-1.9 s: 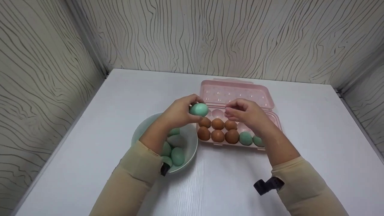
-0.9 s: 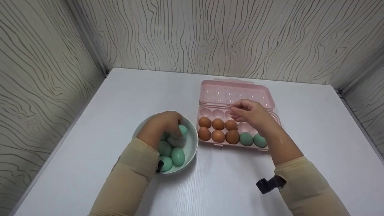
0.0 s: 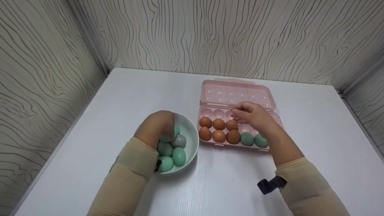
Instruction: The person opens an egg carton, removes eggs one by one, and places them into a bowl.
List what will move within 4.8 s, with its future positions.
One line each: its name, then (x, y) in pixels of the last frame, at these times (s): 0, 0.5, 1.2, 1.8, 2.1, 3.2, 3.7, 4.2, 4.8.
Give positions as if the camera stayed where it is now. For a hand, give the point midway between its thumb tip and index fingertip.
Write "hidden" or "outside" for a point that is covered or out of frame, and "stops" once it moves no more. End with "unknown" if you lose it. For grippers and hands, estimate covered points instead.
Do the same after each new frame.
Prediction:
brown egg: (232, 125) (232, 125) (232, 125) (231, 125) (230, 125) (233, 116) (230, 110) (220, 109) (211, 108)
left hand: (177, 139) (182, 130) (194, 105) (199, 104) (201, 106) (202, 106) (206, 107) (216, 112) (219, 115)
right hand: (236, 116) (236, 119) (235, 123) (233, 128) (232, 129) (235, 121) (232, 113) (223, 111) (217, 111)

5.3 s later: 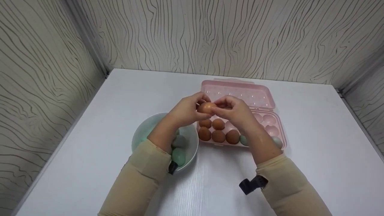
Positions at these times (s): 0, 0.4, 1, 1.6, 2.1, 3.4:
brown egg: (207, 109) (199, 111) (188, 123) (183, 128) stops
left hand: (215, 116) (206, 117) (193, 128) (188, 132) (187, 133) (200, 112)
right hand: (217, 112) (224, 113) (232, 113) (233, 113) (233, 114) (268, 117)

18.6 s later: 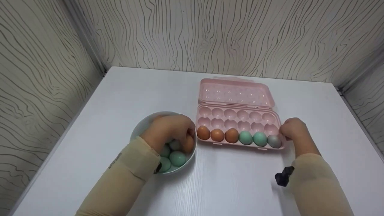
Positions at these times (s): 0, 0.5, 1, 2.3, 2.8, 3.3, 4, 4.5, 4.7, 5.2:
pale grey egg: (274, 141) (274, 141) (274, 141) (274, 141) (273, 141) (272, 141) (274, 125) (258, 119) (250, 120) (234, 121)
left hand: (190, 149) (192, 142) (195, 118) (210, 104) (218, 112) (219, 115) (222, 119) (231, 122) (234, 123) (239, 126)

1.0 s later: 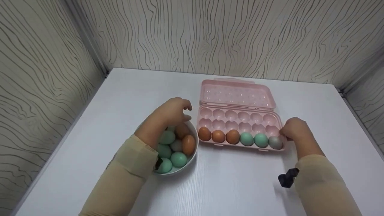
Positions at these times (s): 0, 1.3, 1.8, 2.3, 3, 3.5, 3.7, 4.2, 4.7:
pale grey egg: (276, 142) (276, 142) (274, 142) (273, 142) (275, 127) (259, 121) (251, 121) (235, 122) (231, 122)
left hand: (196, 120) (211, 106) (219, 113) (220, 116) (223, 120) (232, 123) (235, 124) (240, 127) (238, 127)
right hand: (286, 137) (274, 140) (274, 145) (275, 145) (277, 130) (262, 123) (255, 123) (239, 125) (235, 125)

